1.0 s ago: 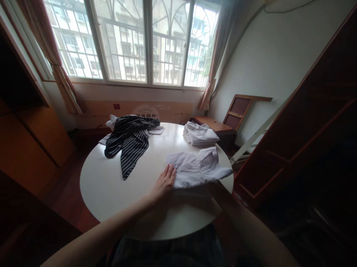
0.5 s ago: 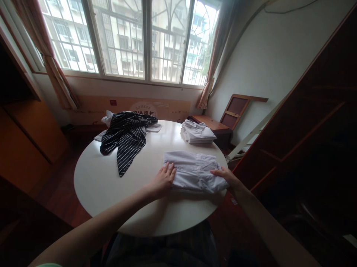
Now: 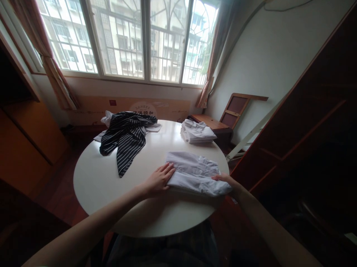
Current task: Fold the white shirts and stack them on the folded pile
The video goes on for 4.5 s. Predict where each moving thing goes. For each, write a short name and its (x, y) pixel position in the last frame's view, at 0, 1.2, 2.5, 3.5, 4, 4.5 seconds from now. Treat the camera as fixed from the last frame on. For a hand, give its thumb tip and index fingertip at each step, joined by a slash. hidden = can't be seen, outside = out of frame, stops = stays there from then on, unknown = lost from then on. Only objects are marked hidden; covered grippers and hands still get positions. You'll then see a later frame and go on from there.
white collared shirt: (195, 174) (184, 179) (167, 171) (166, 165) (167, 171) (168, 174)
left hand: (169, 185)/(176, 171) (161, 192)/(156, 195) (152, 173)/(148, 175) (154, 151)/(152, 152) (154, 153)/(151, 148) (152, 152)/(150, 146)

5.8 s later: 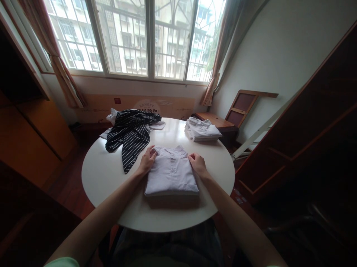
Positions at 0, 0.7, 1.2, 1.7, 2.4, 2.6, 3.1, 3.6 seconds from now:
left hand: (156, 153)/(156, 146) (157, 153)/(155, 148) (156, 153)/(155, 148) (154, 154)/(154, 149) (172, 177)/(175, 166) (170, 177)/(171, 165) (169, 167)/(167, 157) (160, 151)/(159, 145)
right hand: (188, 156)/(188, 159) (187, 157)/(188, 161) (186, 158)/(187, 163) (186, 157)/(188, 162) (170, 170)/(168, 161) (170, 176)/(170, 165) (173, 168)/(174, 166) (178, 153)/(177, 150)

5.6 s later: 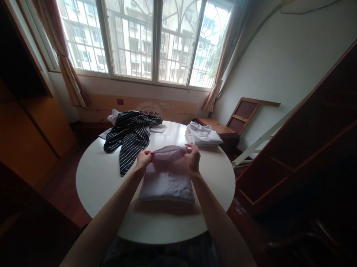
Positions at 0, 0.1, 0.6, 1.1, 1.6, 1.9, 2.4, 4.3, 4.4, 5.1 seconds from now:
left hand: (155, 154)/(153, 152) (155, 154)/(153, 152) (152, 155)/(154, 155) (153, 151)/(154, 151) (151, 148)/(151, 147) stops
right hand: (182, 149)/(184, 145) (185, 150)/(185, 147) (185, 154)/(183, 154) (187, 151)/(187, 149) (188, 149)/(189, 147) (188, 148)/(189, 147) (187, 148)/(188, 147) (186, 158)/(182, 152) (185, 163)/(181, 152) (184, 159)/(182, 155)

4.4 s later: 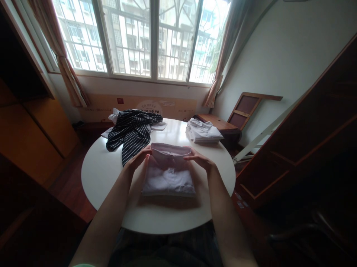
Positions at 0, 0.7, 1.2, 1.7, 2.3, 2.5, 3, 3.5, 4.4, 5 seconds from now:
left hand: (156, 152)/(161, 147) (156, 151)/(162, 147) (156, 149)/(161, 150) (153, 144)/(160, 145) (153, 144)/(160, 144) (155, 145)/(153, 142) (165, 152)/(167, 148) (163, 156)/(161, 152) (192, 183)/(191, 186) (190, 178)/(190, 182)
right hand: (185, 159)/(181, 148) (185, 155)/(182, 151) (186, 153)/(186, 151) (189, 149)/(189, 147) (189, 146)/(187, 144) (185, 146)/(186, 143) (181, 149)/(182, 148) (185, 150)/(187, 150) (183, 151)/(182, 148) (184, 151)/(182, 148)

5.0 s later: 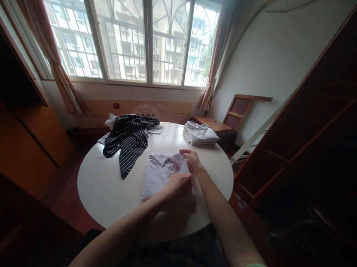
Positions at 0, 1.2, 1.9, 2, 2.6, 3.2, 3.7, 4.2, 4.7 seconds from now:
left hand: (190, 181)/(189, 185) (158, 159)/(154, 155) (153, 155)/(152, 155) (153, 154)/(152, 156) (151, 156)/(150, 156) (156, 161)/(159, 156) (153, 158)/(154, 154) (154, 165)/(149, 169) (153, 164)/(148, 169)
right hand: (182, 154)/(180, 151) (168, 161)/(166, 159) (156, 150)/(159, 153) (157, 149)/(159, 152) (158, 151)/(158, 152) (161, 154)/(160, 149) (186, 151)/(187, 152) (185, 162)/(186, 166) (185, 160)/(188, 167)

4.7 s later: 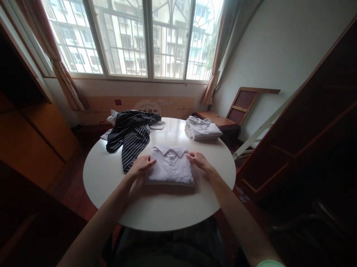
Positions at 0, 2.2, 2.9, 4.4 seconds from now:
white collared shirt: (170, 166) (167, 153) (174, 159) (172, 174)
left hand: (154, 159)/(150, 164) (157, 157)/(161, 155) (158, 160)/(159, 159) (145, 144)/(153, 144)
right hand: (187, 155)/(189, 161) (183, 152)/(182, 151) (187, 150)/(179, 152) (181, 164)/(178, 158)

